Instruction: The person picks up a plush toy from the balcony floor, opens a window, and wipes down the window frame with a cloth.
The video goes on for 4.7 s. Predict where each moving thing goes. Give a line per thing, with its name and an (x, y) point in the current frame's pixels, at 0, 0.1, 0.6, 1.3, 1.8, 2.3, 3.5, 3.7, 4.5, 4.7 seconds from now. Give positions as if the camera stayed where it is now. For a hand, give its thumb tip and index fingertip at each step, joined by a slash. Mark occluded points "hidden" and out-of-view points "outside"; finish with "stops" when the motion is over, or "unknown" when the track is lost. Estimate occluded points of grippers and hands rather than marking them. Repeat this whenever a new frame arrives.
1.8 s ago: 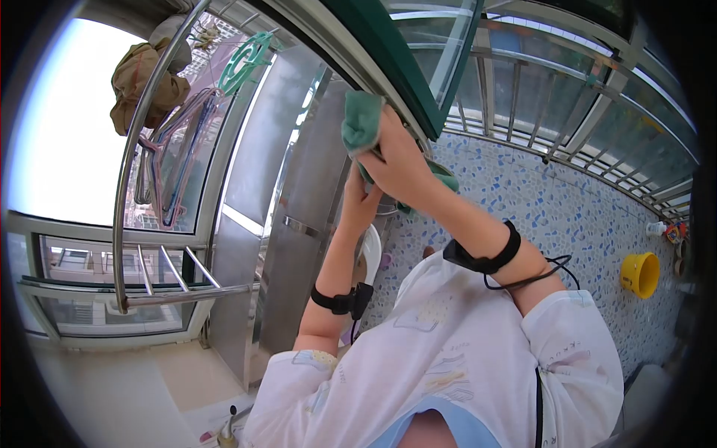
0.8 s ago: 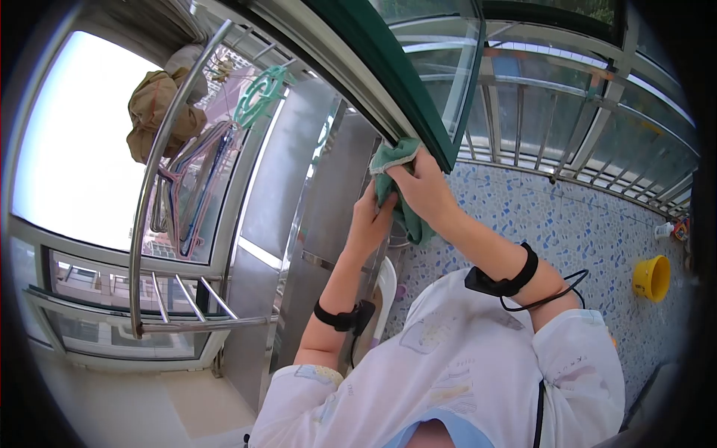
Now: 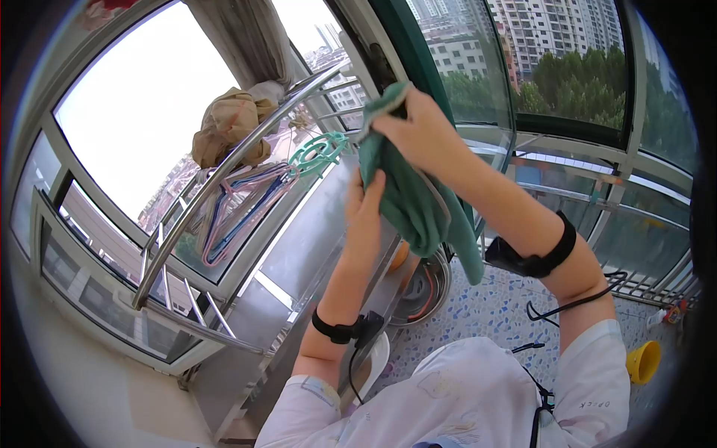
green cleaning cloth: (412, 188) (398, 179) (426, 213) (423, 221) (424, 186) (441, 167) (417, 109) (416, 110) (413, 113) (406, 110)
left hand: (384, 170)/(384, 155) (367, 152)/(367, 138) (410, 203)/(405, 184) (390, 241)/(378, 246) (398, 189)/(382, 172) (382, 122)/(368, 114) (352, 56)/(331, 48) (346, 55)/(330, 44) (348, 58)/(336, 47) (349, 60)/(337, 46)
right hand: (375, 118)/(384, 114) (369, 106)/(377, 104) (413, 179)/(416, 163) (424, 212)/(428, 187) (446, 199)/(435, 169) (474, 180)/(454, 146) (456, 161)/(431, 115) (450, 166)/(425, 116) (445, 167)/(418, 133) (436, 186)/(409, 148)

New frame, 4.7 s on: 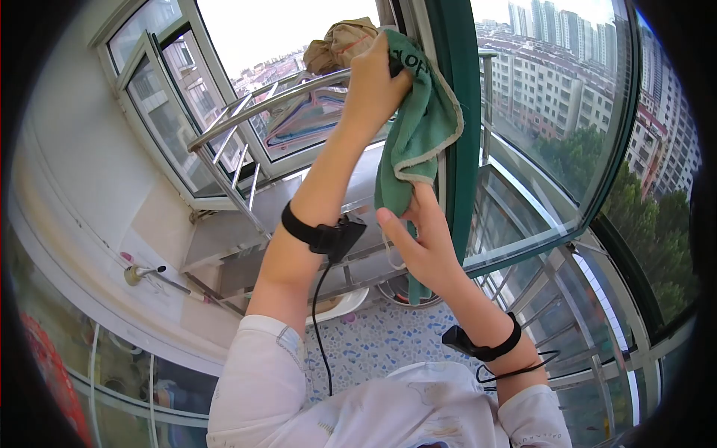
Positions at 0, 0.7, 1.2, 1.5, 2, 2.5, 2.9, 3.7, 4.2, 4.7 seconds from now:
green cleaning cloth: (417, 134) (425, 143) (422, 140) (424, 154) (419, 140) (417, 115) (408, 122) (377, 65) (368, 55) (382, 47)
left hand: (404, 62)/(398, 43) (403, 73)/(394, 55) (399, 59)/(396, 38) (408, 86)/(402, 55) (404, 99)/(405, 82) (409, 64)/(404, 46) (388, 75)/(388, 64) (394, 65)/(387, 43) (391, 68)/(385, 52) (393, 60)/(401, 48)
right hand: (382, 212)/(393, 168) (427, 226)/(438, 179) (435, 237)/(444, 199) (446, 246)/(452, 210) (398, 214)/(421, 166) (393, 135)/(420, 80) (402, 146)/(422, 103) (366, 77)/(415, 33) (351, 73)/(396, 28) (362, 84)/(410, 38)

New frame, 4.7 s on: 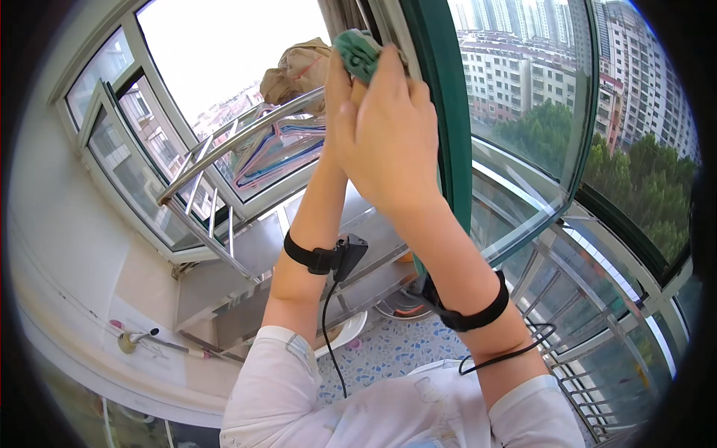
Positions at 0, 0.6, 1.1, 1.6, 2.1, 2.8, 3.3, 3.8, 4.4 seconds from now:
green cleaning cloth: (361, 58) (376, 121) (371, 99) (384, 151) (402, 170) (399, 157) (409, 179) (405, 160) (406, 163)
left hand: (374, 71)/(378, 57) (355, 21)/(359, 23) (353, 45)/(361, 38) (381, 76)/(368, 51) (398, 115)/(384, 101) (394, 107)/(378, 86) (396, 132)/(388, 119) (393, 82)/(364, 66) (389, 98)/(366, 64)
right hand: (345, 101)/(393, 44) (351, 84)/(382, 33) (346, 101)/(383, 44) (381, 150)/(403, 97) (391, 186)/(418, 131) (397, 195)/(425, 144) (404, 217)/(426, 167) (422, 214)/(427, 167) (423, 228)/(427, 190)

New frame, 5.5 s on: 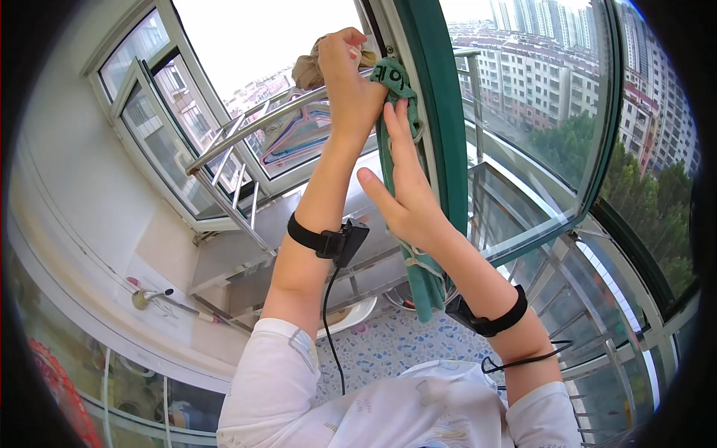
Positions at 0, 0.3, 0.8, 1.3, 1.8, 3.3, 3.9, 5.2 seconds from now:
green cleaning cloth: (397, 123) (402, 136) (388, 152) (405, 160) (413, 149) (385, 120) (390, 73) (360, 4)
left hand: (385, 70)/(362, 38) (397, 74)/(365, 33) (356, 102)/(341, 104) (376, 131)/(360, 105) (402, 182)/(401, 168) (361, 140)/(361, 103) (388, 51)/(359, 31) outside
right hand: (365, 167)/(394, 104) (377, 191)/(403, 128) (374, 185)/(396, 125) (334, 101)/(368, 42) (338, 98)/(381, 53) (415, 143)/(433, 89) (399, 39)/(383, 7) unknown

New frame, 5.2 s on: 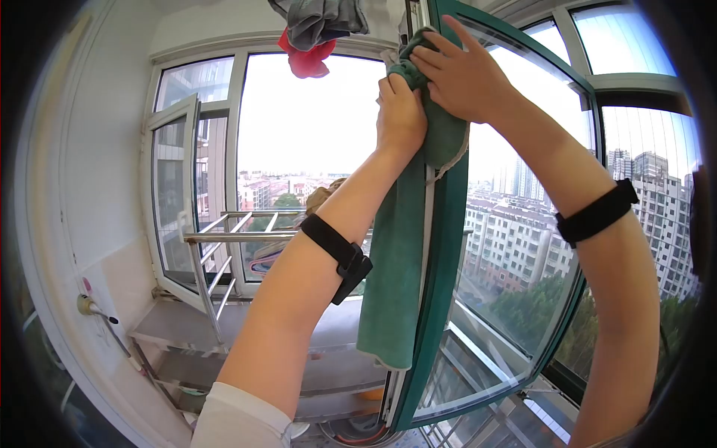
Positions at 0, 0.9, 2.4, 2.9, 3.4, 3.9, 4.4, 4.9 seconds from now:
green cleaning cloth: (406, 196) (407, 197) (425, 190) (421, 204) (416, 199) (415, 215) (398, 285) (395, 340)
left hand: (418, 92)/(402, 81) (410, 81)/(397, 67) (427, 63)/(406, 56) (426, 75)/(406, 65) (422, 132)/(402, 113) (412, 205)/(400, 174) (400, 304)/(398, 276) (388, 365)/(395, 354)
right hand: (426, 78)/(419, 56) (392, 59)/(403, 42) (405, 18)/(415, 15) (414, 32)/(412, 17) (412, 63)/(400, 40) (409, 127)/(406, 111) (402, 244)/(402, 224) (399, 324)/(392, 308)

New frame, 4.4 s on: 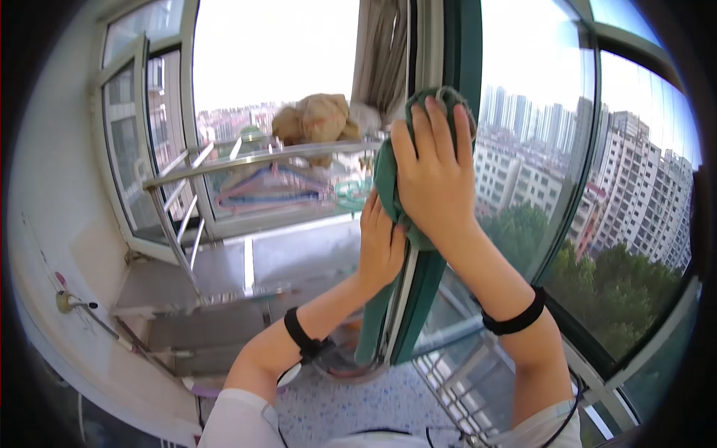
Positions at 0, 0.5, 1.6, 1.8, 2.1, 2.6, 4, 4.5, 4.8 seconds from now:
green cleaning cloth: (398, 196) (393, 264) (381, 351) (379, 354) (378, 357) (371, 367) (377, 377) (372, 374) (385, 374)
left hand: (398, 220)/(395, 187) (385, 293)/(393, 281) (376, 371)/(380, 364) (374, 373)/(379, 366) (372, 378)/(378, 369) (364, 388)/(369, 370) (355, 391)/(352, 386) (350, 387)/(348, 382) (362, 385)/(362, 378)
right hand: (404, 145)/(404, 120) (400, 244)/(391, 226) (382, 355)/(376, 344) (380, 360)/(374, 349) (381, 362)/(374, 354) (376, 377)/(373, 365) (405, 374)/(396, 368) (406, 361)/(384, 353) (430, 354)/(413, 346)

